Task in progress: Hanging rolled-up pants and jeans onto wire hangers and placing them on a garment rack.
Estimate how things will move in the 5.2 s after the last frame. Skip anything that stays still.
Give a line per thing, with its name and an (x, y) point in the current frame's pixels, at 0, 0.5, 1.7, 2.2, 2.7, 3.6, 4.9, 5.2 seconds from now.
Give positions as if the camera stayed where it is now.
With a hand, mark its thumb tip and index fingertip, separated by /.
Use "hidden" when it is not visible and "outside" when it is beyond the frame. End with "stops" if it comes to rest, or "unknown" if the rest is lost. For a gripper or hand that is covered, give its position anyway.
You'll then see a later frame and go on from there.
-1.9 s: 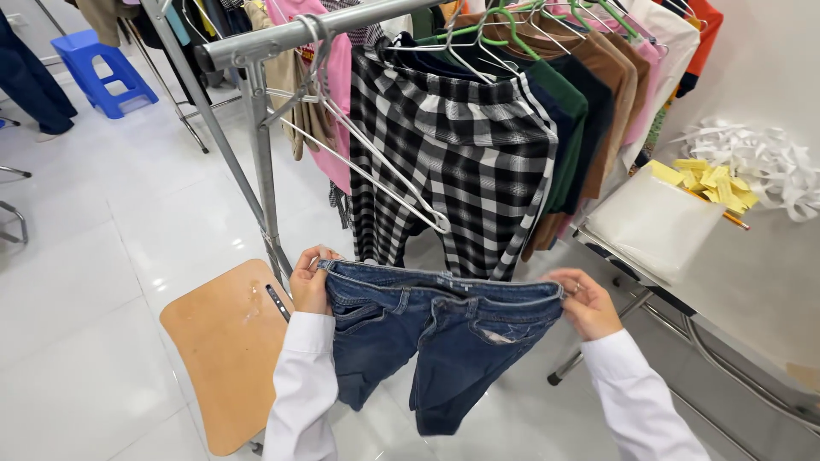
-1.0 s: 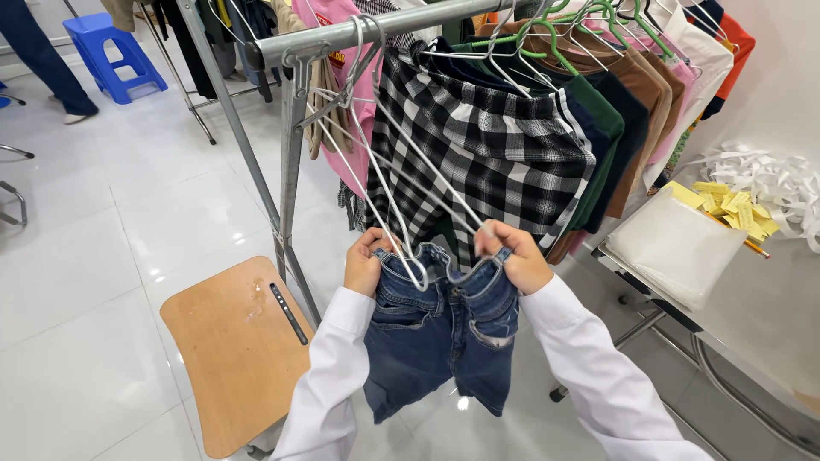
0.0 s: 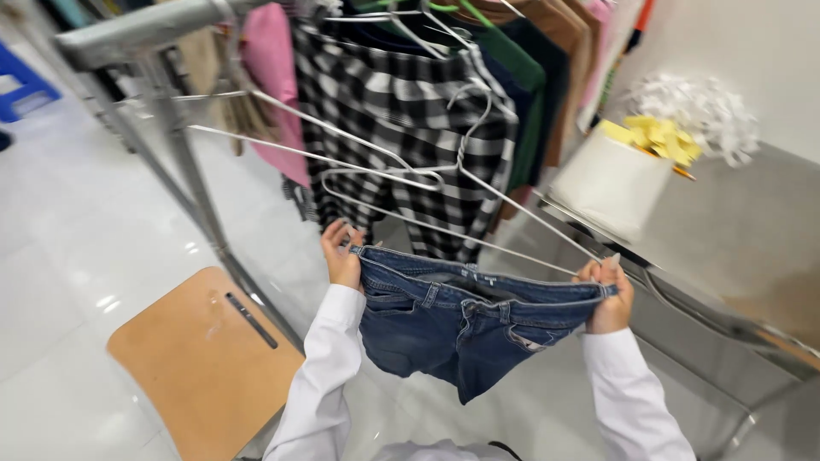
dark blue jeans: (461, 323) (569, 350) (690, 387) (664, 378) (662, 377) (672, 387) (659, 373) (667, 399)
silver wire hanger: (461, 205) (539, 255) (651, 282) (644, 294) (647, 285) (672, 292) (699, 307) (727, 364)
left hand: (357, 226)/(339, 220) (472, 226)/(422, 204) (562, 248)/(531, 253) (550, 244)/(531, 251) (553, 244)/(531, 253) (546, 251)/(554, 263) (576, 264)/(581, 259) (627, 286)/(628, 284)
right hand: (613, 259)/(596, 282) (731, 354)/(724, 382) outside (819, 417)/outside (813, 397)/(817, 391) outside (786, 382)/(786, 374) (748, 355)/(728, 358)

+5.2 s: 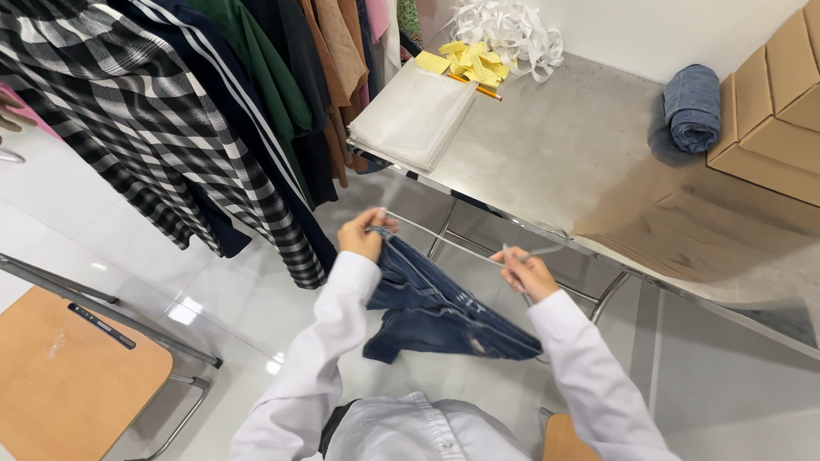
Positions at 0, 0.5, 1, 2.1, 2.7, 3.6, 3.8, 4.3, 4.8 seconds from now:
dark blue jeans: (436, 310) (420, 304) (417, 296) (440, 301) (440, 302) (485, 305) (487, 304) (481, 300) (479, 307)
silver wire hanger: (489, 266) (495, 259) (503, 254) (525, 243) (537, 250) (596, 284) (592, 287) (578, 284) (555, 281)
left hand: (388, 212)/(391, 210) (402, 233)/(391, 215) (411, 252)/(407, 240) (404, 260)/(408, 254) (416, 245)/(429, 237) (469, 247)/(486, 243) (476, 243)/(492, 241) (443, 232)/(461, 232) (416, 247)/(416, 236)
right hand: (505, 254)/(495, 260) (502, 257)/(505, 270) (509, 240)/(515, 255) (529, 221)/(536, 245) (541, 229)/(543, 255) (603, 266)/(599, 292) (596, 266)/(595, 294) (585, 267)/(575, 292) (562, 264)/(566, 297)

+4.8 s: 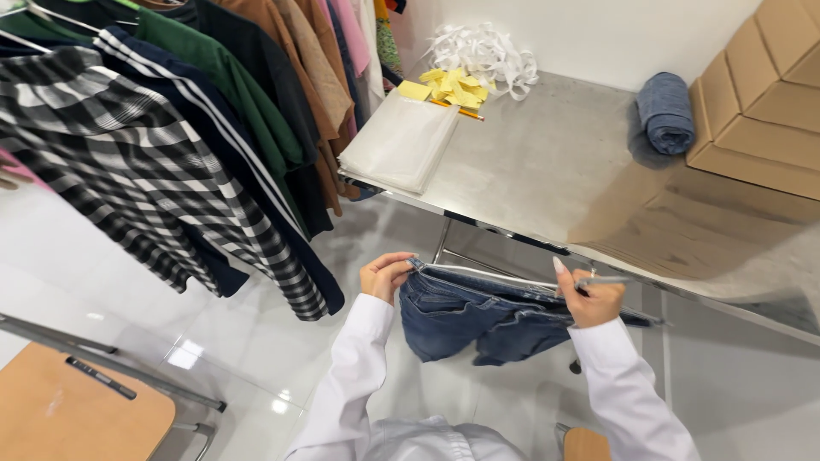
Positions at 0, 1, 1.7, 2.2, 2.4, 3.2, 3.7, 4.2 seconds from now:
dark blue jeans: (480, 318) (484, 336) (493, 339) (487, 354) (490, 356) (509, 335) (498, 335) (488, 333)
silver wire hanger: (551, 284) (530, 305) (568, 283) (566, 279) (568, 278) (596, 272) (597, 276) (571, 277)
left hand: (413, 264)/(412, 253) (401, 270)/(402, 274) (442, 317)/(445, 316) (446, 335)/(448, 334) (452, 342)/(456, 340) (463, 302)/(467, 298) (465, 301)/(468, 304) (441, 276)/(443, 277)
right hand: (556, 266)/(563, 299) (533, 284)/(539, 316) (577, 248)/(580, 279) (568, 246)/(574, 273) (567, 242)/(574, 269) (599, 235)/(604, 270) (600, 239)/(601, 276) (577, 243)/(576, 276)

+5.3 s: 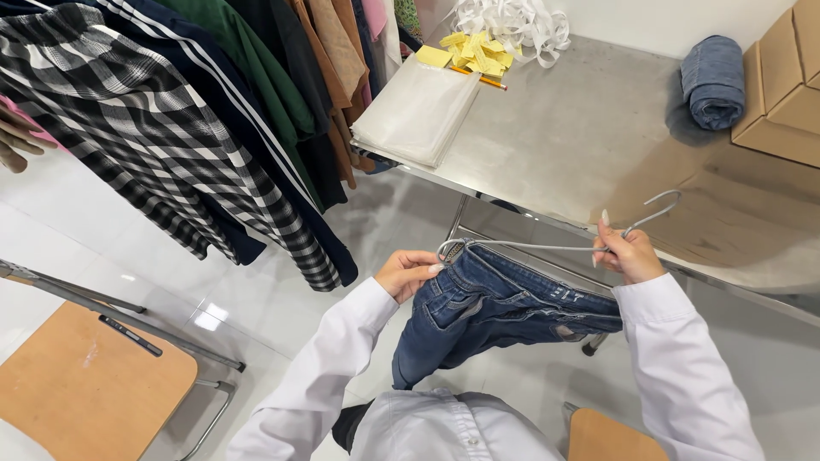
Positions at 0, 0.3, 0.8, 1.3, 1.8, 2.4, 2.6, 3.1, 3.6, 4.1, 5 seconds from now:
dark blue jeans: (493, 307) (496, 311) (496, 308) (396, 296) (243, 254) outside outside (363, 171) stops
silver wire hanger: (583, 252) (591, 253) (532, 260) (385, 235) (164, 169) outside outside outside hidden hidden hidden
medium blue jeans with pocket patch: (714, 82) (714, 82) (714, 82) (714, 82) (714, 82) (714, 82) (714, 82) (714, 82) (714, 82) (714, 82) (732, 68)
left hand: (438, 269)/(445, 257) (439, 270)/(439, 257) (430, 268)/(419, 240) (323, 247)/(318, 248) (180, 180)/(152, 161) (69, 143)/(21, 121) (74, 143)/(51, 125) (246, 122)/(257, 125) (510, 122)/(516, 130) (616, 103)/(620, 113) (608, 80)/(611, 92)
right hand: (596, 217)/(591, 255) (599, 218)/(596, 253) (535, 249)/(540, 268) (477, 246)/(471, 245) (282, 190)/(292, 202) (55, 87)/(55, 97) (75, 99)/(74, 110) (301, 92)/(291, 88) (700, 200)/(691, 192) (723, 187)/(716, 186) (715, 104)/(708, 123)

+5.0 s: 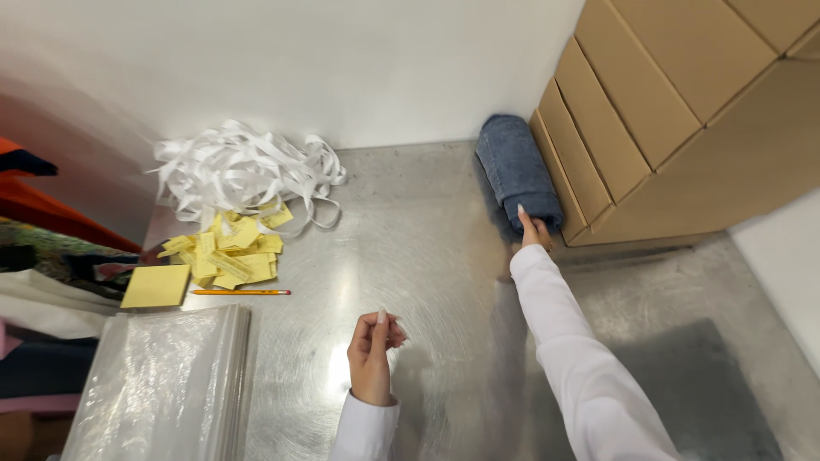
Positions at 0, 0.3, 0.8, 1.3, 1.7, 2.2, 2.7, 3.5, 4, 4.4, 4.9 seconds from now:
medium blue jeans with pocket patch: (519, 173) (508, 195) (466, 348) outside (405, 442) (408, 426) (488, 408) (464, 416) (453, 449) (431, 459) outside
left hand: (382, 314)/(395, 323) (395, 332)/(403, 338) (463, 382)/(448, 380) outside outside outside (470, 449)/(440, 418) outside/(317, 455) outside/(292, 449) outside outside
right hand: (520, 206)/(523, 218) (499, 234)/(507, 243) (497, 403)/(504, 398) outside outside outside/(441, 441) outside/(487, 430) (413, 453)/(429, 423) outside outside/(337, 455) outside

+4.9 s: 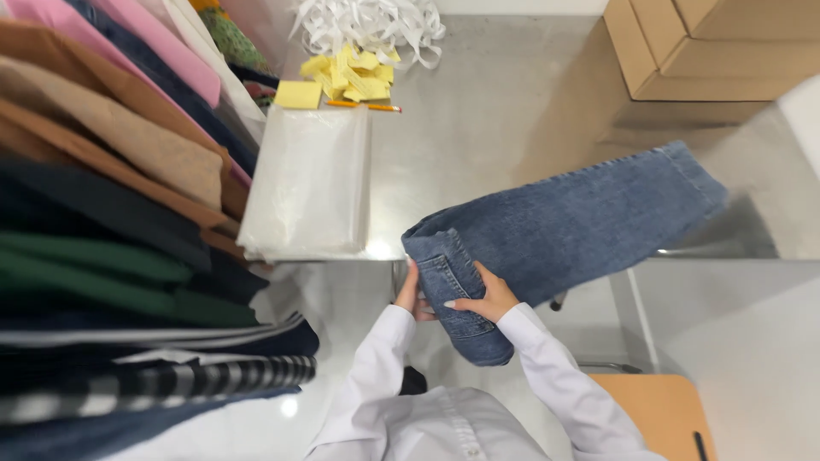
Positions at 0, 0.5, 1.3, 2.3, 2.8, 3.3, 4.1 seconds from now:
medium blue jeans with pocket patch: (532, 243) (596, 334) outside outside outside outside outside
left hand: (414, 257)/(429, 270) (495, 391)/(497, 382) (426, 455)/(428, 425) outside outside outside outside
right hand: (446, 308)/(458, 269) (581, 412)/(561, 402) outside (448, 447)/(443, 438) (404, 428)/(407, 419) outside outside

